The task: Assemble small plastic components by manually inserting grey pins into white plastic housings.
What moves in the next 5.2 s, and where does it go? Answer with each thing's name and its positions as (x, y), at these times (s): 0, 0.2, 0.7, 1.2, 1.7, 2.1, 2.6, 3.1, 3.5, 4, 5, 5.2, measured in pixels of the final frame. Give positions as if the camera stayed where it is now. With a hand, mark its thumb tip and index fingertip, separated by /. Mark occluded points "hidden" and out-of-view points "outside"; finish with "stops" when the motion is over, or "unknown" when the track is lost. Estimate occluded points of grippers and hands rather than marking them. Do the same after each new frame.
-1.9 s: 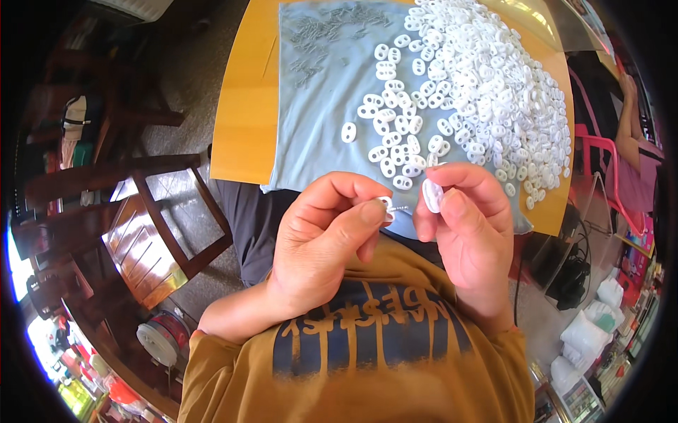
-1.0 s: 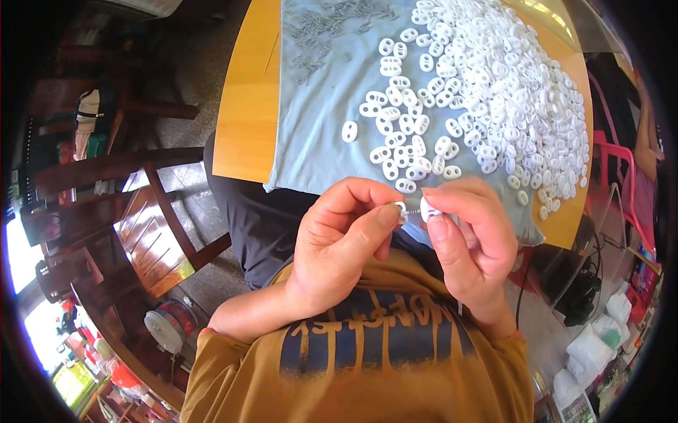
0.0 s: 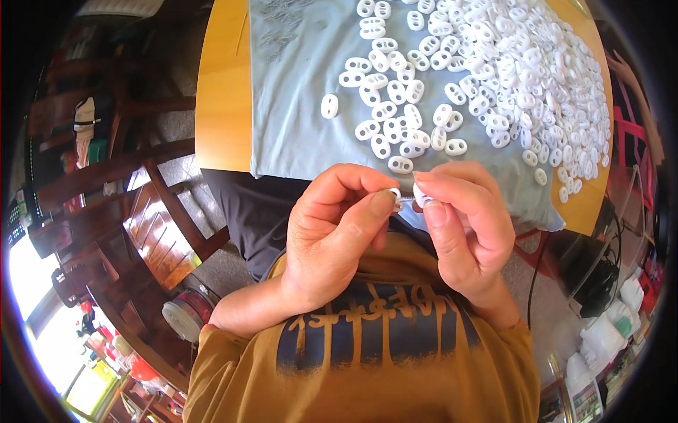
white plastic insert with grey spring pin: (395, 198) (403, 199) (394, 207) (392, 209) (407, 233) (407, 263) (385, 228) outside hidden hidden hidden hidden
white oval plastic housing: (422, 196) (424, 197) (408, 202) (402, 201) (412, 222) (411, 257) (391, 219) outside hidden hidden hidden hidden
left hand: (383, 200)/(386, 184) (392, 199)/(399, 188) (383, 211)/(392, 194) (378, 222)/(391, 175) (397, 247)/(397, 209) (402, 273)/(392, 247) (377, 240)/(373, 200) outside (478, 342)/(493, 328) (451, 387)/(499, 363) (455, 403)/(478, 381) (492, 374)/(489, 377)
right hand: (432, 201)/(421, 178) (431, 202)/(418, 182) (418, 207)/(404, 183) (400, 219)/(392, 175) (412, 244)/(389, 192) (416, 274)/(392, 236) (396, 245)/(382, 193) (462, 187)/(466, 168) (432, 193)/(428, 177) (378, 320)/(347, 322) (207, 324)/(215, 321) (192, 283)/(197, 273)

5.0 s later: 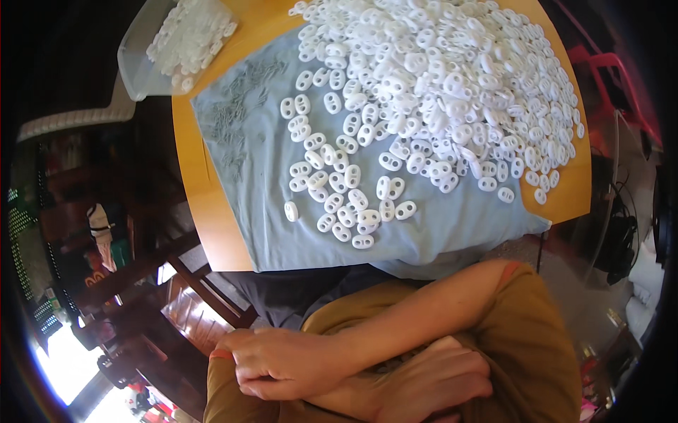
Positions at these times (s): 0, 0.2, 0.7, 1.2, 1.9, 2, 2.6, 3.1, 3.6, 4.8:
small white plastic insert: hidden hidden hidden hidden hidden hidden (272, 246) (287, 243) (287, 244) hidden
left hand: (457, 420)/(480, 397) (480, 394)/(478, 397) (480, 367)/(475, 370) (378, 180)/(385, 163) (401, 161)/(399, 152) (400, 163)/(400, 155) (274, 252)/(267, 240) (288, 250)/(283, 235) (288, 251)/(282, 236) (331, 282)/(325, 281)
right hand: (250, 388)/(256, 385) (233, 361)/(236, 352) (307, 399)/(265, 355) (330, 280)/(307, 294) (331, 288)/(316, 305) (334, 293)/(317, 307) (291, 165)/(292, 154) (273, 130)/(278, 126) (254, 139)/(262, 128) (329, 280)/(334, 283)

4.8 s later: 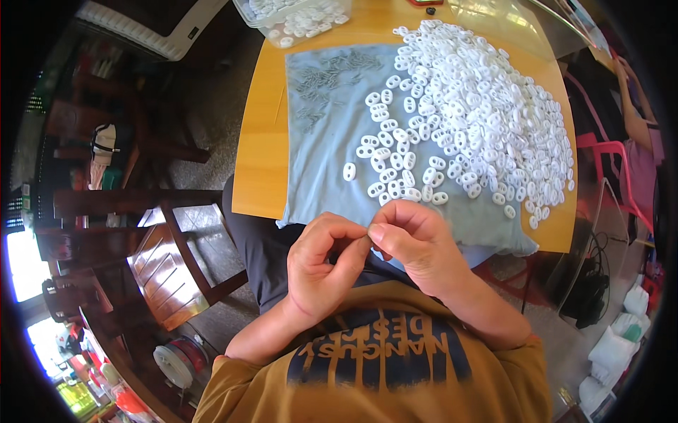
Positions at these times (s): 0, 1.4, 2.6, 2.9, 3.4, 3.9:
small white plastic insert: hidden (373, 245) (350, 243) (313, 219) (309, 218) (337, 236)
grey spring pin: hidden (379, 249) (356, 243) (323, 218) (319, 216) (349, 235)
white oval plastic housing: (350, 171) (350, 171) (350, 171) (350, 171) (347, 174) (373, 231)
left hand: (365, 243)/(363, 238) (367, 253)/(363, 239) (341, 252)/(344, 239) (306, 224)/(306, 211) (299, 220)/(299, 208) (324, 240)/(322, 224)
right hand: (374, 231)/(374, 239) (390, 248)/(386, 248) (363, 248)/(358, 244) (354, 222)/(348, 201) (372, 183)/(359, 172) (384, 221)/(373, 212)

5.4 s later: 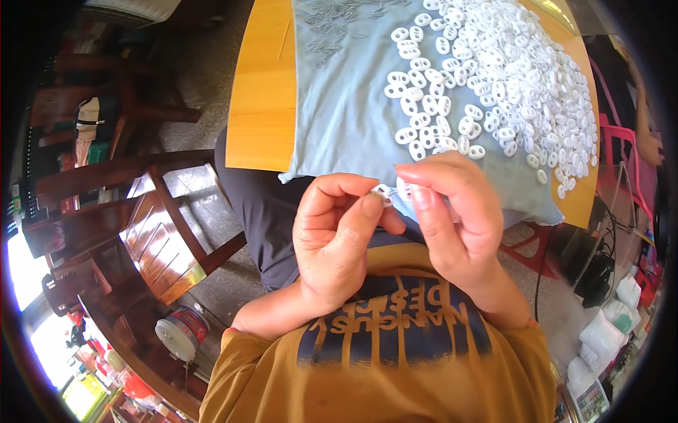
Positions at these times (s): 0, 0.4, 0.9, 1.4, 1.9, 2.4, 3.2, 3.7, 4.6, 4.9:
small white plastic insert: (382, 194) (393, 200) (412, 213) (418, 222) (419, 222) (426, 227) (420, 234) (419, 215) hidden hidden
white oval plastic housing: (406, 190) (407, 190) (418, 197) (422, 209) (422, 213) (428, 215) (422, 230) (419, 210) hidden hidden
left hand: (369, 201)/(366, 185) (381, 209)/(382, 184) (391, 228)/(398, 174) (398, 242)/(405, 188) unknown
right hand: (419, 191)/(407, 171) (422, 193)/(409, 171) (414, 230)/(406, 171) (420, 240)/(407, 179) (422, 236)/(404, 184) (438, 240)/(409, 184) (427, 246)/(408, 208) (424, 235)/(408, 185) (347, 283)/(348, 273) (344, 276)/(347, 269)

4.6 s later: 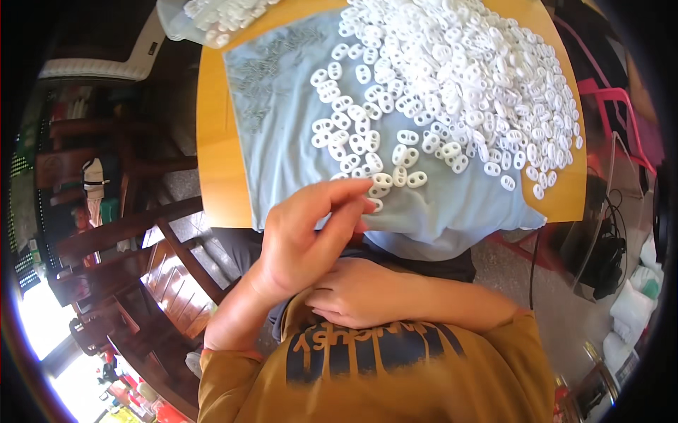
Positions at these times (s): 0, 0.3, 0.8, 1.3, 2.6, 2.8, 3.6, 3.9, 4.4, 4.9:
small white plastic insert: hidden hidden hidden hidden (359, 228) (340, 236) (277, 205) (277, 203) (277, 201) (284, 240)
grey spring pin: hidden hidden hidden hidden hidden hidden hidden (294, 89) (295, 148) (301, 239)
left hand: (343, 193)/(357, 170) (382, 220)/(387, 157) (401, 202)/(389, 134) (402, 176)/(411, 150) (344, 237)/(349, 227) (324, 246)/(331, 238) (277, 212)/(270, 198) (281, 211)/(274, 197) (277, 208)/(271, 195) (283, 255)/(279, 229)
right hand: (323, 314)/(323, 305) (321, 308)/(326, 300) (327, 300)/(327, 290) (328, 293)/(327, 285) (369, 241)/(369, 220) (345, 253)/(345, 231) (304, 120)/(306, 111) (300, 91)/(304, 83) (294, 94)/(299, 91) (308, 239)/(307, 219)

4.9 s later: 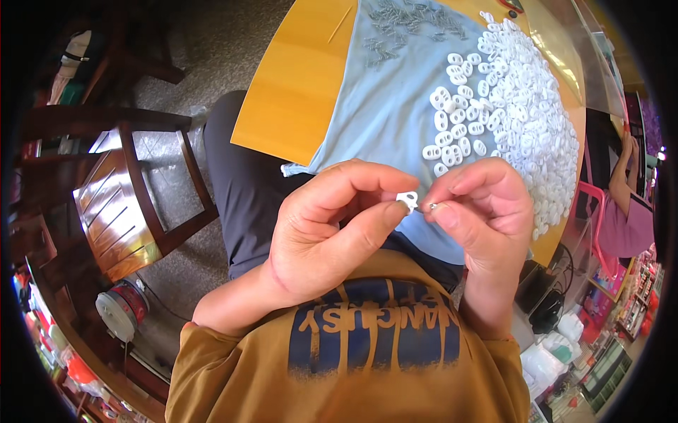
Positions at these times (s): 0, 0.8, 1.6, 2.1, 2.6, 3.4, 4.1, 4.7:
small white plastic insert: (408, 200) (404, 201) (406, 202) (407, 202) (409, 207) (380, 211) (394, 212) (406, 221)
grey spring pin: (432, 206) (415, 203) (419, 205) (422, 206) (418, 208) (389, 213) (404, 216) (415, 226)
left hand: (395, 216)/(407, 185) (386, 207)/(403, 188) (388, 209)/(407, 191) (401, 214)/(405, 185) (400, 221)/(409, 196) (377, 219)/(376, 194) (392, 226)/(389, 196) (402, 234)/(401, 208)
right hand: (443, 209)/(455, 189) (419, 208)/(430, 199) (417, 210)/(429, 203) (429, 216)/(435, 193) (424, 211)/(428, 207) (500, 200)/(508, 192) (483, 195)/(491, 191) (485, 199)/(494, 188)

